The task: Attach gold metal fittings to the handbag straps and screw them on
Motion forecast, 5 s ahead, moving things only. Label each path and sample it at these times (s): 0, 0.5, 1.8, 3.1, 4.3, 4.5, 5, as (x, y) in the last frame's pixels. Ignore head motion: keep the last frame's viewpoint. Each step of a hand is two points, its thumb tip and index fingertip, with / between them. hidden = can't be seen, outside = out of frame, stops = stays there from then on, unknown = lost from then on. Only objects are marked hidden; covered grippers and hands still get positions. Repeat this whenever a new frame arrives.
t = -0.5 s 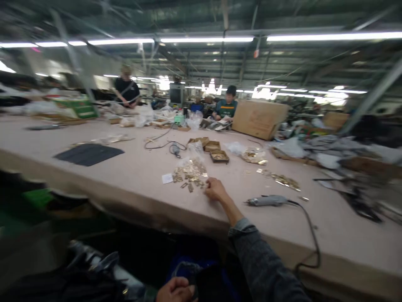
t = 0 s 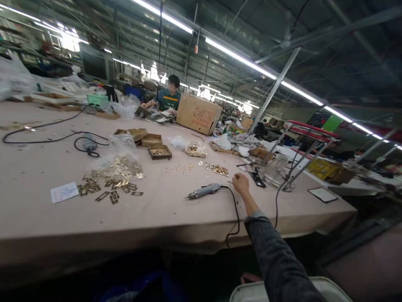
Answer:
gold metal clasp plate: (230, 182) (228, 181) outside outside outside stops
right hand: (234, 178)/(233, 177) (228, 182)/(228, 181) outside outside outside outside outside

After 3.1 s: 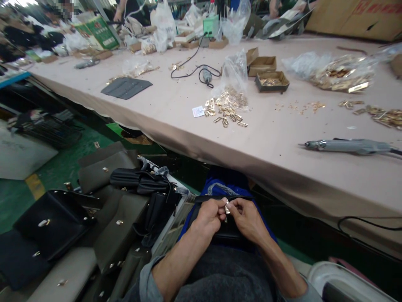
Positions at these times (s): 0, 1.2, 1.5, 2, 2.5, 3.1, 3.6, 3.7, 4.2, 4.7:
black leather handbag: (227, 228) (225, 230) (225, 230) (226, 232) (227, 232) (227, 230) (226, 229) (228, 225) (230, 224) (230, 214)
gold metal clasp plate: (227, 208) (225, 211) (226, 211) (226, 212) (227, 210) (226, 207) (222, 198) (222, 195) (222, 191) (222, 178)
right hand: (228, 203)/(229, 210) (225, 205)/(227, 214) (226, 205)/(228, 213) (225, 209)/(228, 215) (227, 211)/(230, 214) (225, 208)/(231, 210) (227, 198)/(224, 202) (227, 191)/(228, 199) (223, 189)/(226, 195) (220, 167)/(226, 179)

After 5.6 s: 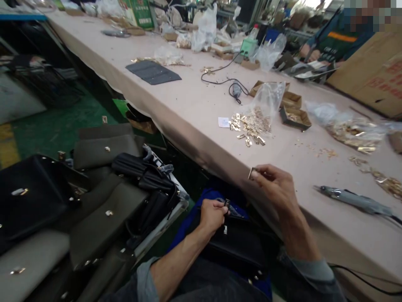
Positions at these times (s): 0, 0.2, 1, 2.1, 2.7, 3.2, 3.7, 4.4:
black leather handbag: (231, 243) (234, 243) (237, 248) (235, 249) (240, 249) (243, 246) stops
gold metal clasp plate: (251, 174) (234, 202) (234, 211) (230, 208) (232, 212) (236, 212) stops
slotted metal backing plate: (227, 203) (228, 204) (232, 208) (229, 207) (231, 211) (233, 216) stops
left hand: (229, 206)/(229, 209) (229, 207)/(231, 210) (232, 211)/(238, 212) (230, 212)/(236, 212) (232, 214)/(232, 212) (238, 217)/(240, 218) (239, 217)/(242, 220) (236, 217)/(239, 219)
right hand: (254, 172)/(254, 171) (235, 198)/(234, 198) (236, 203)/(235, 206) (235, 206)/(230, 207) (239, 212)/(233, 210) (242, 213)/(236, 209) (245, 215)/(238, 211) (242, 211)/(235, 210)

